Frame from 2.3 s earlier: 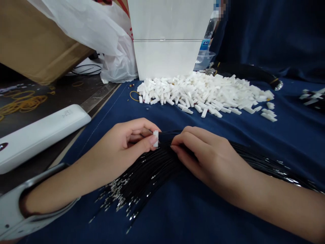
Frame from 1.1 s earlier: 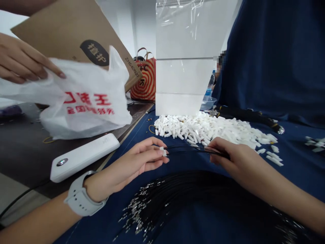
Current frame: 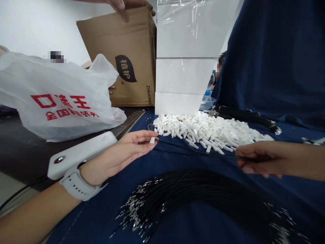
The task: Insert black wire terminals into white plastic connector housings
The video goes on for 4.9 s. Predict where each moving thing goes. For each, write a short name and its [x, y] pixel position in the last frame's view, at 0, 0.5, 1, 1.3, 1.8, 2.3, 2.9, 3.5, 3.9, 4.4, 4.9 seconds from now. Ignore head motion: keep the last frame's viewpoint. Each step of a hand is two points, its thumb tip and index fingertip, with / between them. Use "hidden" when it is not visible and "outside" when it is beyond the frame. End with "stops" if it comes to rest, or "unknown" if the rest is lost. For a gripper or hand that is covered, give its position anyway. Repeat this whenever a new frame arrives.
white plastic connector housing: [153, 140] [153, 140] [132, 116] hidden hidden hidden hidden hidden hidden hidden hidden
white plastic connector housing: hidden hidden hidden hidden [156, 145] [162, 153] [165, 159] stops
black wire with metal terminals: [218, 155] [213, 178] [206, 138] hidden hidden hidden hidden hidden hidden hidden hidden
left hand: [155, 144]/[157, 134] [157, 146]/[158, 130] [135, 119]/[137, 102] [153, 134]/[160, 139] [161, 147]/[157, 142] [168, 158]/[166, 154] [169, 164]/[171, 160] [170, 164]/[171, 162] [171, 164]/[172, 162] [169, 161]/[169, 159] [168, 161]/[169, 158]

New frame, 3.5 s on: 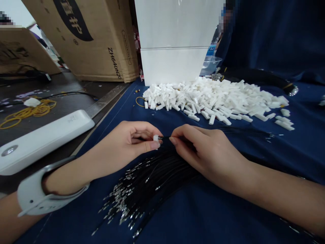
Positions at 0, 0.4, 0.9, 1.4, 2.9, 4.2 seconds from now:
black wire with metal terminals: hidden hidden [221, 132] [223, 132] [224, 133] [228, 137]
left hand: [162, 143]/[164, 140] [164, 143]/[165, 140] [161, 140]/[161, 137] [160, 139]/[161, 136] [163, 141]/[161, 130] [166, 143]/[169, 135]
right hand: [175, 139]/[173, 142] [175, 135]/[175, 141] [178, 135]/[175, 140] [181, 135]/[176, 140] [181, 134]/[178, 135] [181, 137]/[177, 144]

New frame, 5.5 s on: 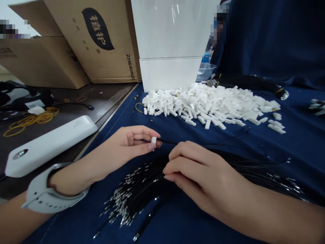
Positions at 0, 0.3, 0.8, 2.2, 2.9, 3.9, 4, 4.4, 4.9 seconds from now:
white plastic connector housing: [154, 142] [154, 142] [151, 139] [150, 137] [151, 138] [161, 150] [162, 152] [158, 144] [158, 147]
black wire with metal terminals: [161, 177] [162, 176] [179, 139] [180, 139] [181, 140] [171, 149] [170, 151] hidden hidden
left hand: [160, 143]/[161, 138] [160, 144]/[162, 138] [156, 141]/[157, 133] [158, 139]/[157, 132] [157, 140]/[156, 134] [167, 153]/[170, 148] [168, 155]/[170, 149] [164, 147]/[165, 142] [162, 150]/[165, 144]
right hand: [169, 170]/[166, 180] [169, 176]/[167, 180] [189, 141]/[186, 147] [196, 142]/[193, 156] [196, 142]/[198, 159] [181, 151]/[176, 158] [180, 152]/[175, 158] [170, 182]/[168, 186] [175, 159]/[174, 170]

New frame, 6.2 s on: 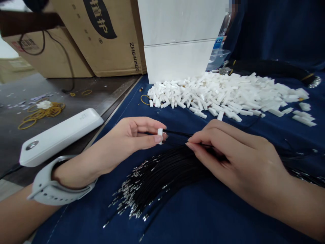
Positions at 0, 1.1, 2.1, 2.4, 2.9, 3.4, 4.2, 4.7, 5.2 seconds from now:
white plastic connector housing: [160, 136] [168, 145] [163, 138] [163, 139] [165, 142] [166, 142] [168, 140] [169, 145] [163, 136]
black wire with metal terminals: [183, 137] [178, 142] hidden hidden hidden hidden hidden hidden hidden
black wire with metal terminals: hidden hidden [177, 152] [178, 149] [176, 151] [176, 150] [176, 148] [174, 151] [180, 135]
left hand: [166, 138]/[169, 131] [175, 149]/[179, 141] [169, 143]/[171, 136] [167, 143]/[172, 136] [171, 142]/[175, 136] [172, 142]/[175, 137] [176, 141]/[176, 134] [182, 148]/[177, 138] [171, 138]/[169, 131]
right hand: [197, 143]/[192, 148] [189, 142]/[186, 152] [187, 152]/[187, 164] [192, 154]/[184, 158] [189, 153]/[185, 156] [189, 151]/[184, 155] [187, 150]/[182, 155] [184, 154]/[177, 159] [192, 146]/[187, 153]

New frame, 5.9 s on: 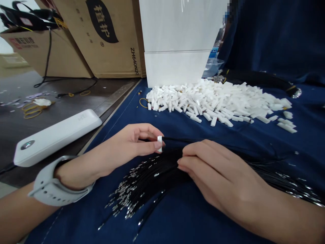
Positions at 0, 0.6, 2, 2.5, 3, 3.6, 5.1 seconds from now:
white plastic connector housing: [159, 143] [161, 143] [167, 148] [166, 143] [162, 143] [160, 139] [161, 141]
black wire with metal terminals: [175, 167] [181, 151] [176, 158] hidden hidden hidden hidden
black wire with metal terminals: hidden hidden hidden hidden [174, 192] [185, 149] [182, 152]
left hand: [166, 144]/[165, 141] [167, 145]/[165, 142] [172, 150]/[172, 146] [173, 143]/[170, 139] [168, 142]/[168, 139] [167, 140]/[166, 135] [167, 143]/[165, 139]
right hand: [189, 163]/[182, 169] [198, 153]/[188, 153] [187, 158]/[184, 169] [177, 195]/[177, 208] [184, 184]/[183, 196] [197, 148]/[194, 153] [191, 151]/[191, 159]

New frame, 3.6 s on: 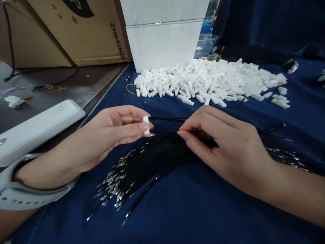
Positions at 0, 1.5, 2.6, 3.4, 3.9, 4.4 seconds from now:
white plastic connector housing: [146, 125] [148, 128] [194, 58] hidden hidden hidden
left hand: [153, 125]/[153, 120] [154, 129]/[152, 124] [167, 145]/[168, 112] [178, 188]/[196, 153] [159, 110]/[168, 110] [191, 103]/[190, 103]
right hand: [185, 130]/[183, 136] [180, 135]/[180, 143] [213, 85]/[219, 97] unknown

